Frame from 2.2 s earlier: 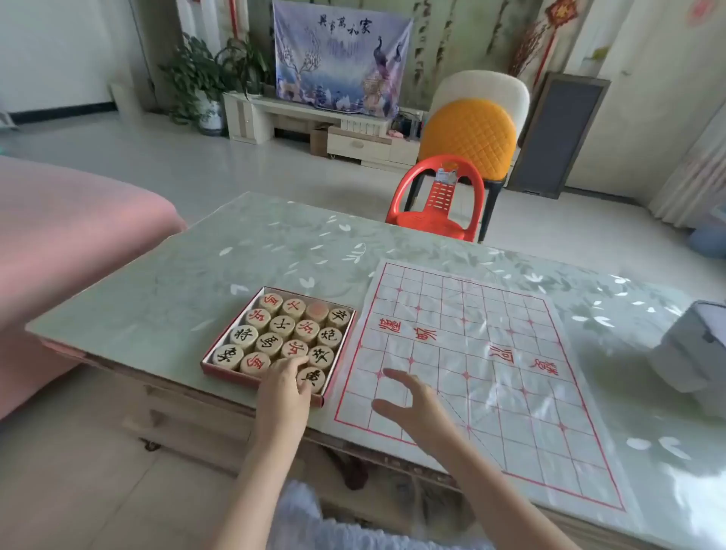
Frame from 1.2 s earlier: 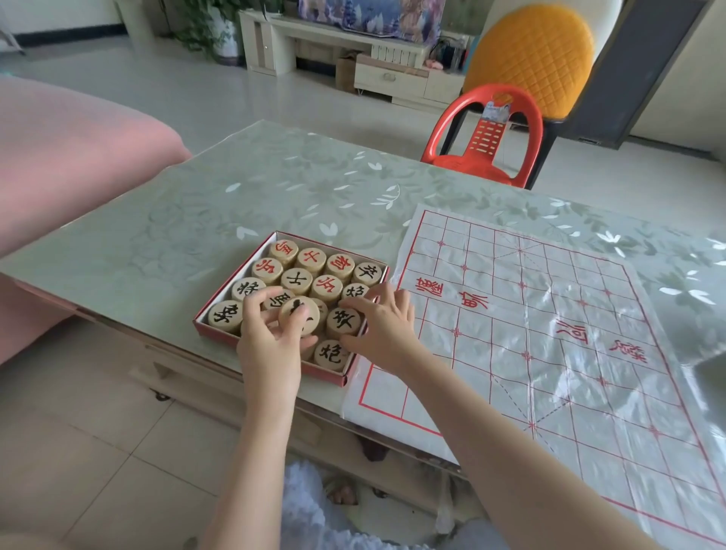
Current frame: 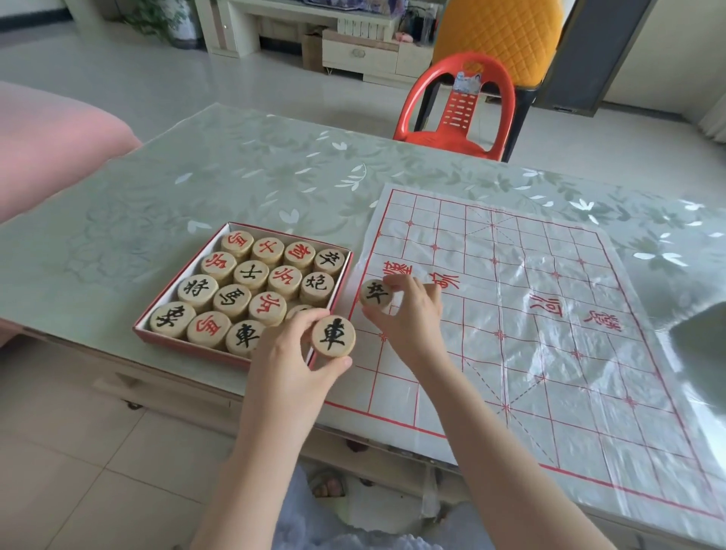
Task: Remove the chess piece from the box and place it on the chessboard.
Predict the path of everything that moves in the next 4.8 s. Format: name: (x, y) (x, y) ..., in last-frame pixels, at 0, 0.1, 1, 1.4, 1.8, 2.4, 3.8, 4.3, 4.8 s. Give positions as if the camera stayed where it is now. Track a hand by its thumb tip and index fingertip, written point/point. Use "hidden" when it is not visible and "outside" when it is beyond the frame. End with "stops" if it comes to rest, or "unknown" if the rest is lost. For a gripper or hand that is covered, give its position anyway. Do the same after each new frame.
black 車 chariot chess piece: (334, 336) (330, 337) (329, 392) (332, 394) (326, 389) stops
black 卒 soldier chess piece: (377, 294) (367, 295) (359, 295) stops
black 炮 cannon chess piece: (284, 355) (284, 355) (284, 355) (284, 355) (284, 355) (284, 355) (249, 322) (303, 321) (350, 313)
black 馬 horse chess piece: (299, 314) (299, 314) (299, 314) (299, 314) (299, 314) (299, 314) (304, 312) (376, 406) (369, 410)
left hand: (349, 358)/(333, 310) (347, 360)/(331, 314) (343, 415)/(327, 357) (339, 404)/(322, 354) (341, 398)/(320, 343) (299, 333)/(287, 310) (279, 330)/(248, 290) (323, 339)/(295, 290) (361, 337)/(350, 292)
right hand: (365, 299)/(387, 274) (357, 297)/(378, 276) (391, 328)/(385, 314) (391, 330)/(385, 317) (387, 331)/(382, 316) (380, 330)/(375, 316) (288, 315)/(314, 292) (355, 414)/(372, 374) (379, 405)/(399, 360)

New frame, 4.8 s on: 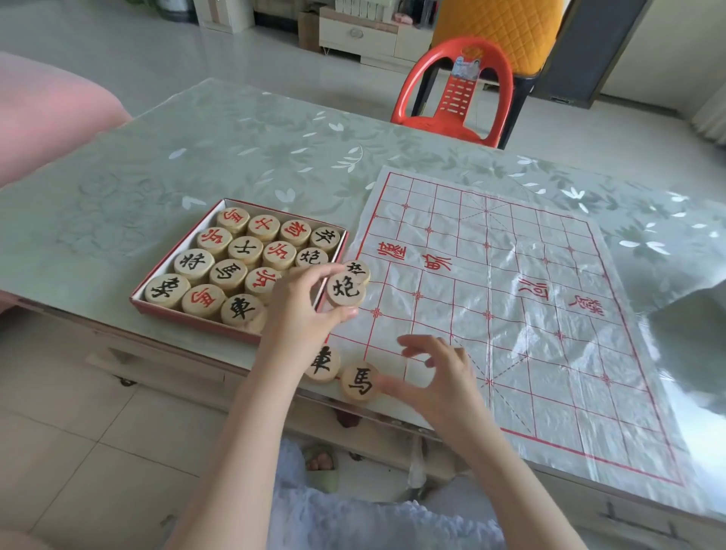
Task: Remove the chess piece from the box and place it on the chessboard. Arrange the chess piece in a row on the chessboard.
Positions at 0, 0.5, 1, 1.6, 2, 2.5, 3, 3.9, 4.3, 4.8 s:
black 炮 cannon chess piece: (346, 288) (384, 308) (376, 309) stops
black 車 chariot chess piece: (242, 310) (242, 310) (242, 310) (239, 296) (202, 282) (200, 277) (275, 269) (422, 262) (418, 263) (403, 245)
red 兵 soldier chess piece: hidden hidden hidden hidden (247, 317) (247, 314) (401, 291) (495, 275) (484, 278) (440, 227)
left hand: (356, 311)/(346, 268) (386, 323)/(386, 283) (322, 291)/(317, 260) (262, 297)/(229, 262) (235, 286)/(182, 245) (234, 285)/(184, 239) (299, 279)/(270, 233) (427, 282)/(420, 234) (426, 282)/(417, 232) (412, 269)/(401, 218)
right hand: (372, 375)/(392, 334) (425, 345)/(435, 322) (422, 340)/(429, 317) (394, 327)/(396, 308) (285, 303)/(283, 289) (258, 309)/(268, 297) (403, 295)/(402, 269) (491, 281)/(498, 263) (481, 285)/(488, 267) (442, 233)/(447, 224)

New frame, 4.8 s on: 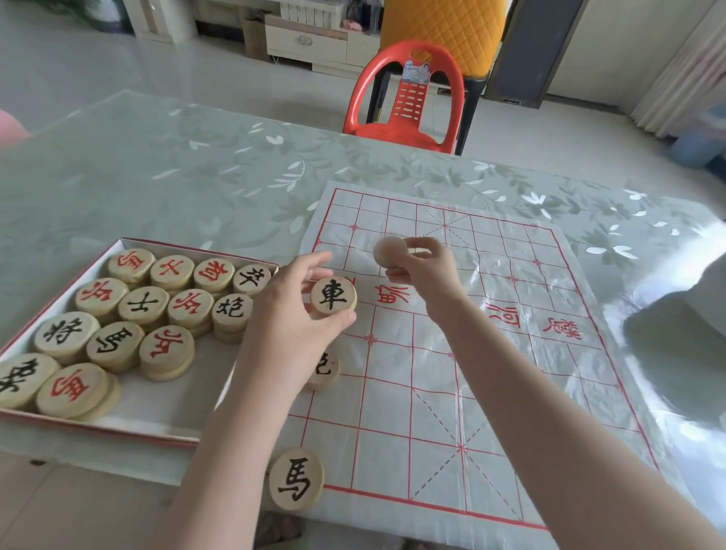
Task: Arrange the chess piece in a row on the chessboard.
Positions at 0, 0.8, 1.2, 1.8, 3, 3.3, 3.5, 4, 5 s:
black 車 chariot chess piece: (334, 295) (415, 337) (654, 505) outside (705, 549) stops
red 兵 soldier chess piece: (167, 347) (167, 347) (167, 347) hidden (172, 338) (128, 325) (93, 320) (95, 307) (331, 262)
red 炮 cannon chess piece: hidden hidden hidden hidden hidden (158, 363) (158, 363) (152, 360) (438, 281)
left hand: (354, 316)/(336, 253) (439, 356)/(422, 282) (536, 465)/(543, 388) (518, 445)/(537, 392) (175, 351)/(182, 319) (172, 333)/(123, 288) (147, 321)/(98, 276) (152, 315)/(105, 266) (354, 284)/(336, 232)
right hand: (394, 260)/(400, 247) (429, 338)/(425, 328) (664, 497)/(651, 477) outside/(710, 521) (299, 361)/(285, 349) (293, 356)/(280, 343) (232, 350)/(212, 332) (145, 361)/(182, 318) (419, 291)/(442, 265)

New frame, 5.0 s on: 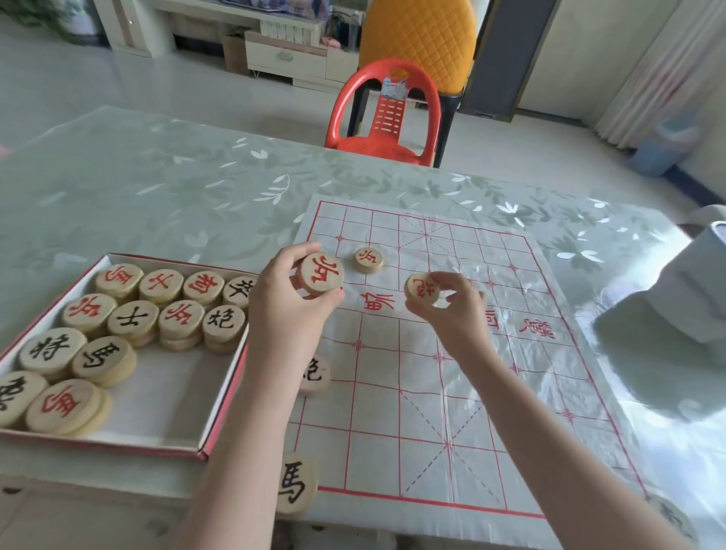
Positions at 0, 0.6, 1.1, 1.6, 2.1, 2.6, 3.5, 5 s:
red 兵 soldier chess piece: (321, 272) (329, 259) (306, 256) (318, 243) (308, 246) stops
red 炮 cannon chess piece: (422, 288) (388, 234) (343, 233) stops
red 兵 soldier chess piece: (181, 316) (181, 316) (181, 316) (181, 316) (181, 316) (181, 316) (115, 289) (223, 260)
black 炮 cannon chess piece: (223, 321) (223, 321) (223, 321) (223, 321) (223, 321) (223, 321) (225, 321) (381, 335)
left hand: (343, 293)/(325, 244) (351, 282)/(334, 236) (330, 277)/(300, 227) (310, 276)/(276, 234) (219, 296)/(228, 255) (165, 329)/(180, 285) (156, 308)/(120, 254) (250, 288)/(221, 233)
right hand: (404, 298)/(425, 273) (377, 242)/(394, 222) (330, 234)/(352, 216) (311, 242)/(318, 234) (311, 235)/(315, 230) (273, 279)/(256, 278) (198, 326)/(196, 300) (365, 353)/(384, 307)

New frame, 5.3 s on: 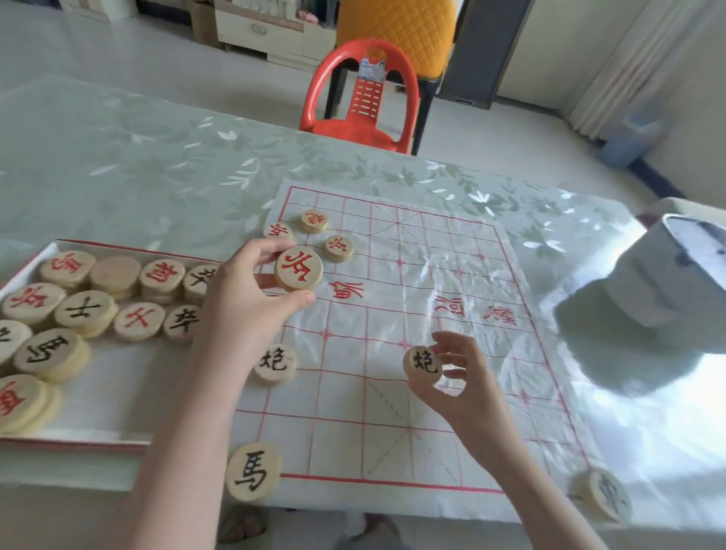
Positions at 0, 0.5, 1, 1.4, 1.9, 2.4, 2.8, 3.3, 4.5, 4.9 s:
red 兵 soldier chess piece: (298, 268) (426, 303) (468, 322) (496, 302) (460, 264) stops
black 炮 cannon chess piece: (423, 363) (530, 388) (537, 392) stops
black 卒 soldier chess piece: (184, 322) (184, 322) (184, 322) (184, 322) (184, 322) (184, 322) (184, 322) (167, 310) (193, 292) (319, 303)
black 卒 soldier chess piece: (204, 279) (204, 279) (204, 279) (204, 279) (204, 279) (204, 279) (204, 279) (204, 279) (306, 280) (438, 323)
left hand: (317, 297)/(305, 244) (438, 329)/(430, 284) (478, 347)/(472, 302) (466, 339)/(461, 290) (431, 323)/(434, 287) (316, 301)/(318, 271) (175, 325)/(178, 300) (186, 321)/(162, 282) (222, 309)/(200, 260) (329, 325)/(328, 280)
right hand: (409, 381)/(429, 337) (515, 403)/(534, 365) (530, 361)/(527, 343) (502, 303)/(501, 292) (468, 265)/(471, 260) (393, 284)/(383, 276) (295, 307)/(279, 296) (271, 301)/(254, 290) (289, 302)/(302, 257) (425, 340)/(434, 300)

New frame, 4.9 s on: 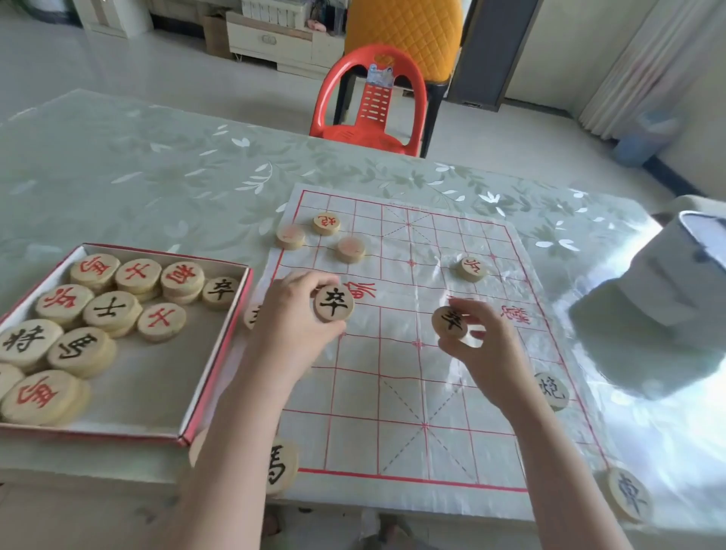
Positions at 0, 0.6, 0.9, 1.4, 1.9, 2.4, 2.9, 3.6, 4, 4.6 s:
black 卒 soldier chess piece: (334, 302) (344, 322) stops
black 卒 soldier chess piece: (450, 322) (420, 336) stops
black 卒 soldier chess piece: (220, 291) (220, 291) (220, 291) (220, 291) (218, 292) (262, 272) (492, 335) (494, 343) stops
red 仕 advisor chess piece: (161, 321) (161, 321) (161, 321) (161, 321) (179, 321) (204, 286) (407, 318) (423, 307) (407, 218) (382, 201)
left hand: (343, 323)/(342, 279) (350, 339)/(348, 297) (345, 310)/(336, 273) (164, 318)/(151, 295) (150, 326)/(167, 290) (235, 297)/(208, 256) (431, 337)/(419, 284) (443, 325)/(430, 264) (381, 285)/(370, 241) (336, 270)/(333, 232)
right hand: (438, 339)/(446, 299) (415, 353)/(417, 312) (408, 336)/(413, 299) (257, 302)/(247, 275) (216, 293)/(224, 265) (241, 275)/(264, 245) (488, 322)/(496, 315) (439, 296)/(430, 292) (414, 219)/(417, 214) (386, 197)/(391, 200)

